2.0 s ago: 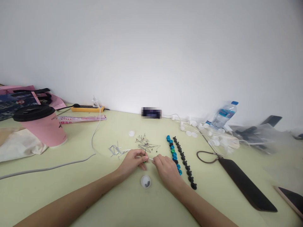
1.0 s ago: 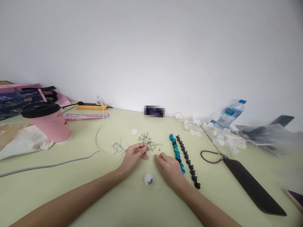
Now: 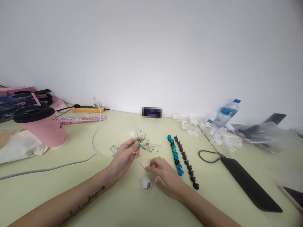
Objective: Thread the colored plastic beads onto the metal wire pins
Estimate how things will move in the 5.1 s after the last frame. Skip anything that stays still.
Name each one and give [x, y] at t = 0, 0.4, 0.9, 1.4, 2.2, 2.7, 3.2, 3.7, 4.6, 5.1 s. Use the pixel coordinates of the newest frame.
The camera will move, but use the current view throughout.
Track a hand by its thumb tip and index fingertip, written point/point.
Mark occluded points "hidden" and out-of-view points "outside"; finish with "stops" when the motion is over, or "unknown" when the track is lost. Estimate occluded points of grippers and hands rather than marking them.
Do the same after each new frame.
green bead piece on a metal wire pin: [139, 144] [143, 146] [142, 146] [140, 139] [140, 142] [153, 141] [148, 143] stops
black knob-headed stem piece: [176, 137] [176, 137] [177, 137] [146, 163] [155, 143] [164, 133] [158, 139] [154, 142] stops
left hand: [140, 142]/[142, 140] [142, 143]/[142, 144] [146, 147]/[144, 146] [138, 137]/[139, 138] [145, 146]/[142, 140] [155, 141]/[155, 137] [150, 144]/[152, 140] [151, 145]/[151, 142] [151, 148]/[151, 144] [150, 146]/[150, 144]
right hand: [152, 177]/[144, 169] [175, 140]/[173, 143] [177, 132]/[177, 137] [149, 165]/[148, 165] [154, 145]/[150, 147] [167, 141]/[158, 132] [162, 146]/[156, 140] [161, 150]/[154, 147] [164, 153]/[155, 148] [166, 155]/[156, 147]

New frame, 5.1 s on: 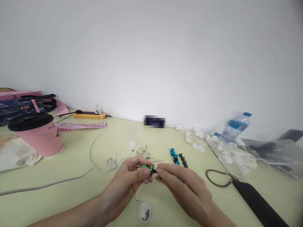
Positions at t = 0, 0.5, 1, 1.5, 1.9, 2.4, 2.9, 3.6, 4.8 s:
green bead piece on a metal wire pin: [148, 168] [148, 170] [147, 171] [148, 171] [149, 170] [145, 162] [147, 167] [144, 163] [143, 161]
black knob-headed stem piece: [155, 171] [156, 174] [157, 175] [159, 174] [159, 174] [155, 166] [157, 170] [155, 165] [154, 161]
left hand: [151, 170]/[151, 166] [154, 176]/[152, 170] [153, 180]/[152, 170] [154, 180]/[153, 169] [154, 178]/[152, 169] [151, 167]/[150, 161] [153, 175]/[152, 166] [150, 167]/[149, 160] [148, 166]/[147, 158]
right hand: [170, 183]/[158, 172] [171, 183]/[156, 177] [165, 183]/[158, 173] [161, 180]/[160, 170] [163, 170]/[162, 175] [160, 171]/[153, 165] [161, 171]/[156, 180] [162, 179]/[157, 157] [161, 175]/[154, 156]

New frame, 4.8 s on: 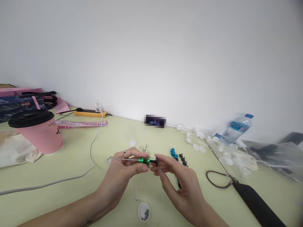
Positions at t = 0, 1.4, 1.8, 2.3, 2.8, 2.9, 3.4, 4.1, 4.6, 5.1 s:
right hand: [162, 175]/[156, 157] [166, 171]/[157, 156] [166, 169]/[157, 157] [165, 169]/[155, 157] [165, 169]/[156, 157] [165, 169]/[155, 157] [165, 169]/[156, 158] [165, 170]/[156, 158] [170, 165]/[160, 156] [176, 169]/[160, 156]

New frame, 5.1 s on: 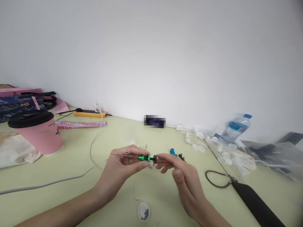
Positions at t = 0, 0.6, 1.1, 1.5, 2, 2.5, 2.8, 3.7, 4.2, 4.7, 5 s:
right hand: [175, 169]/[159, 156] [175, 173]/[156, 158] [177, 172]/[158, 157] [176, 170]/[159, 156] [174, 169]/[156, 157] [174, 169]/[157, 156] [175, 169]/[159, 154] [170, 168]/[154, 156] [172, 161]/[157, 158] stops

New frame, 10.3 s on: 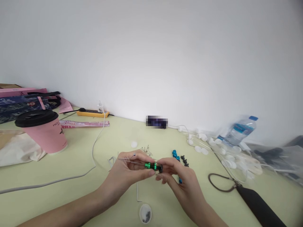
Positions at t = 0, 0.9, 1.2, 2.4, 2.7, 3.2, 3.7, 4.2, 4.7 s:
right hand: [162, 172]/[157, 165] [166, 169]/[156, 161] [170, 170]/[158, 160] [173, 171]/[158, 159] [174, 171]/[159, 158] [175, 171]/[159, 156] [176, 172]/[158, 159] stops

